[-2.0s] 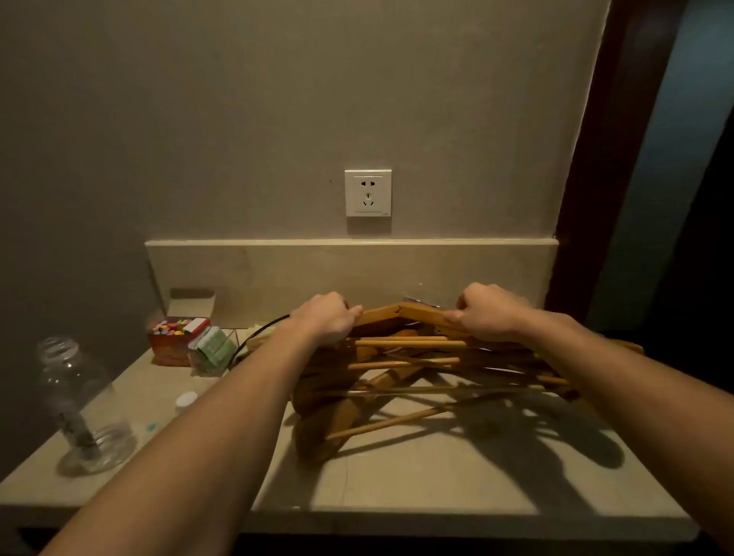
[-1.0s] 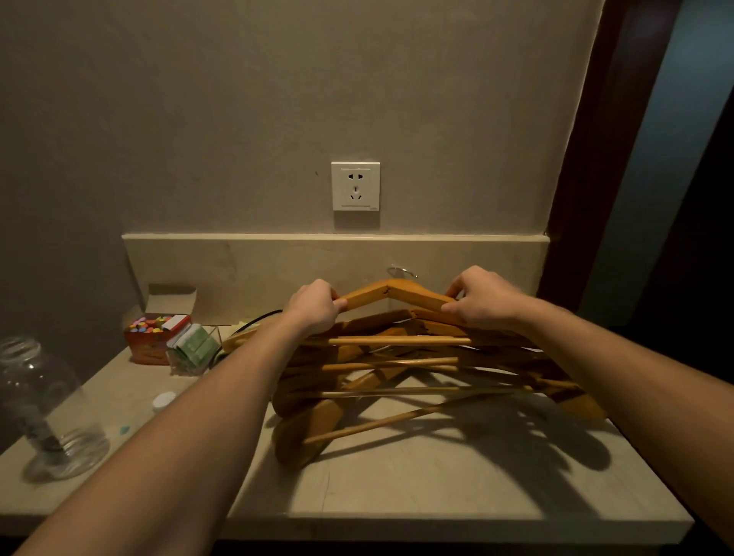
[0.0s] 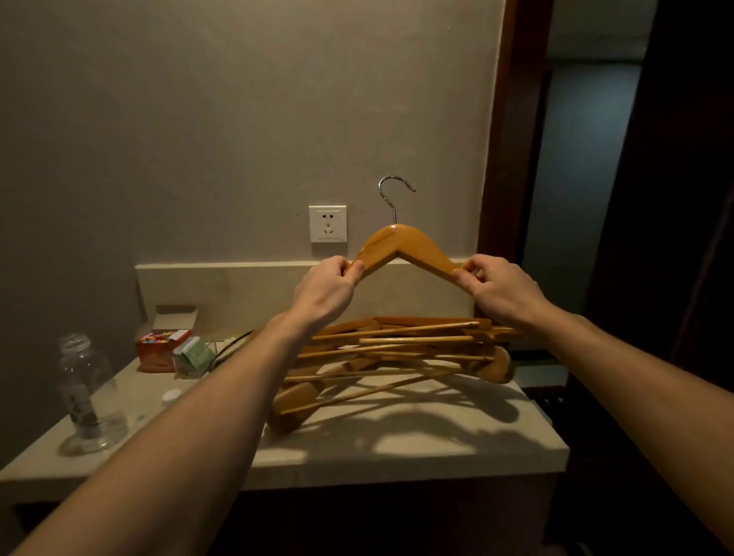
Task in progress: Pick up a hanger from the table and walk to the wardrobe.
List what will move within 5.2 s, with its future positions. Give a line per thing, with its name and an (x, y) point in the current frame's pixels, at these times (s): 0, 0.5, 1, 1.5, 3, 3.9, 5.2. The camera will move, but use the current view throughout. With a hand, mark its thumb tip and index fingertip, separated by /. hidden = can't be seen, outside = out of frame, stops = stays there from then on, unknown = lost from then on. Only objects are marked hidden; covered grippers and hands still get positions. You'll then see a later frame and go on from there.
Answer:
wooden hanger with metal hook: (397, 246) (578, 269) outside outside hidden outside outside
left hand: (362, 258)/(361, 277) (521, 285)/(508, 303) outside outside outside outside outside
right hand: (450, 268)/(452, 277) (659, 305)/(665, 326) outside unknown

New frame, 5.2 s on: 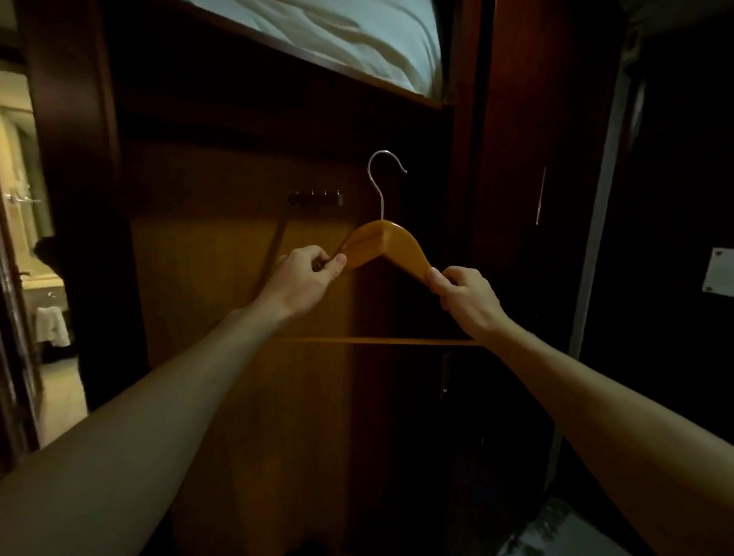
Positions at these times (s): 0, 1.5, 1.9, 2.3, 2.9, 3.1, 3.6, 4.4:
wooden hanger with metal hook: (383, 244) (353, 223) (327, 227) (314, 224) (312, 233) (310, 233) (312, 235) (327, 235)
left hand: (343, 253)/(336, 271) (328, 184)/(301, 176) (305, 170)/(280, 163) (296, 169)/(276, 163) (286, 177)/(265, 171) (281, 179)/(261, 175) (284, 199)/(263, 195) (296, 219)/(269, 200)
right hand: (429, 266)/(429, 291) (362, 233)/(363, 252) (339, 236)/(342, 254) (326, 235)/(328, 252) (323, 243)/(329, 259) (320, 245)/(326, 261) (323, 244)/(329, 257) (333, 236)/(342, 219)

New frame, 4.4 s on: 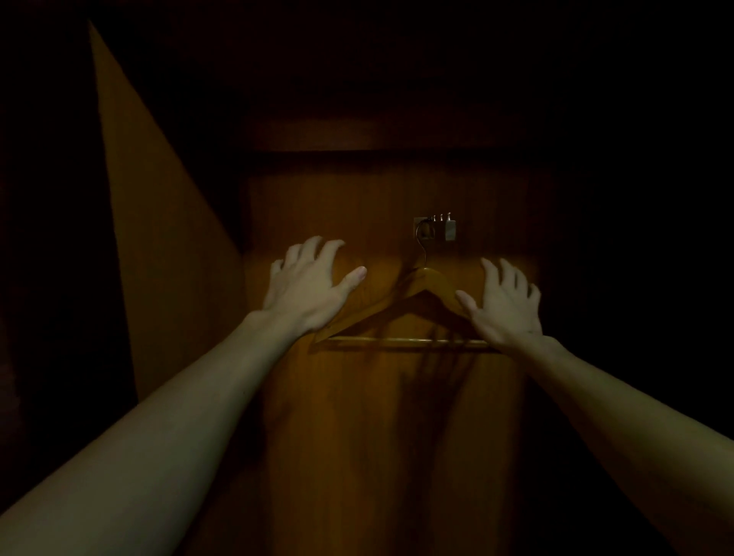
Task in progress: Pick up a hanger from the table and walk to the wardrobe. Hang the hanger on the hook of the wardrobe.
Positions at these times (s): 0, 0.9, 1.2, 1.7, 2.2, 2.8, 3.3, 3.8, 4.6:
left hand: (361, 264)/(339, 235) (132, 353)/(101, 290) outside unknown
right hand: (458, 288)/(486, 258) (273, 354)/(308, 274) outside/(39, 291) unknown

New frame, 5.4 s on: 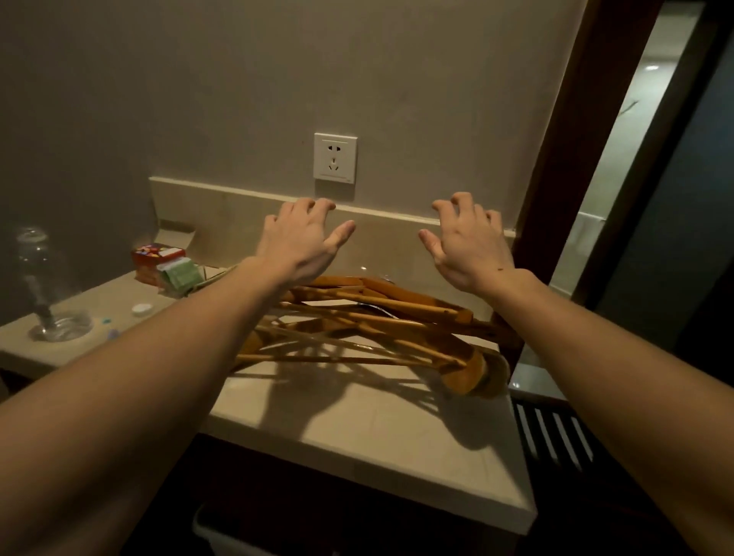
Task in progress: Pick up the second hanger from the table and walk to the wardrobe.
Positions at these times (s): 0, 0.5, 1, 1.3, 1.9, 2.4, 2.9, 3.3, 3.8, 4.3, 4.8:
notched wooden hanger with metal hook: (365, 285) (365, 285) (349, 278) (349, 278) (343, 257) (347, 216) (469, 180) outside hidden hidden hidden
left hand: (354, 219)/(334, 203) (327, 243)/(313, 244) (334, 268)/(322, 284) (334, 272)/(325, 286) (330, 255)/(323, 272) (329, 216)/(324, 232) (420, 189)/(412, 180) (711, 213)/(660, 187) unknown
right hand: (420, 229)/(432, 206) (377, 263)/(393, 246) (378, 286)/(396, 298) (378, 286)/(395, 295) (378, 268)/(392, 280) (385, 230)/(400, 254) (528, 212)/(534, 243) outside unknown

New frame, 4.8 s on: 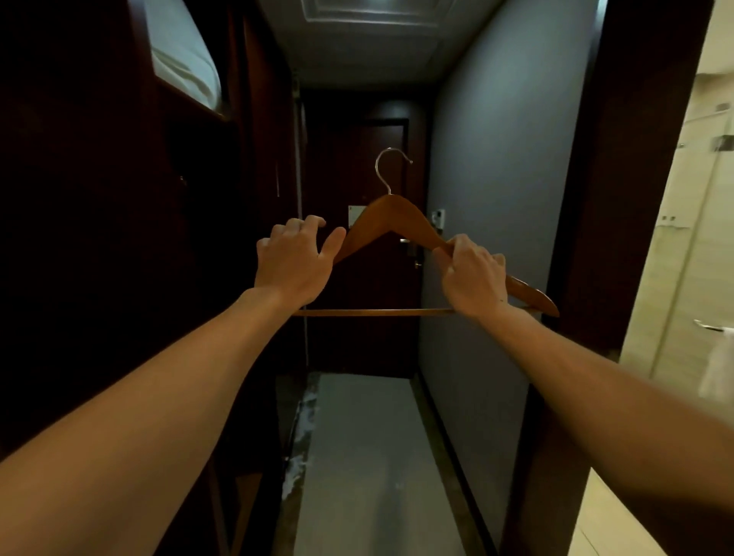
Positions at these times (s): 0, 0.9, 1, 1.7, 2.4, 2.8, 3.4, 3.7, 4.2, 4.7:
notched wooden hanger with metal hook: (390, 219) (401, 204) (401, 205) (370, 201) (312, 199) (278, 187) (245, 183) (224, 176) (197, 180) (183, 189)
left hand: (338, 229)/(319, 221) (382, 205)/(365, 202) (380, 206)/(364, 204) (349, 197)/(338, 198) (301, 196)/(289, 198) (273, 182)/(260, 189) (249, 175)/(233, 187) (224, 169)/(204, 180) (190, 167)/(178, 180) (176, 165)/(162, 177)
right hand: (440, 245)/(447, 251) (437, 218)/(436, 225) (435, 218)/(435, 225) (395, 210)/(395, 217) (333, 209)/(335, 215) (300, 198)/(301, 202) (259, 195)/(261, 200) (239, 191)/(236, 195) (213, 194)/(212, 198) (197, 201)/(197, 206)

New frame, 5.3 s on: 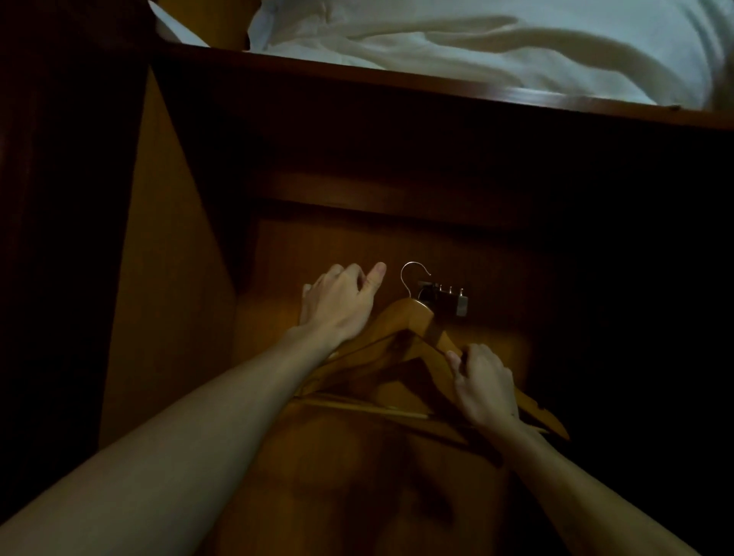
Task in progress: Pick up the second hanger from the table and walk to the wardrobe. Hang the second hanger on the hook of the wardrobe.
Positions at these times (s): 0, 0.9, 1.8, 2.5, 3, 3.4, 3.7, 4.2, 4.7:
notched wooden hanger with metal hook: (409, 321) (429, 330) (428, 340) (438, 356) (438, 356) (438, 356) (438, 356) hidden hidden
left hand: (378, 264)/(365, 290) (368, 272)/(358, 293) (358, 286)/(343, 307) (325, 258)/(308, 257) (226, 168)/(189, 140) outside unknown
right hand: (448, 351)/(454, 360) (462, 359)/(466, 371) (456, 358)/(474, 354) (364, 314)/(381, 285) (296, 232)/(338, 170) outside/(80, 83) unknown

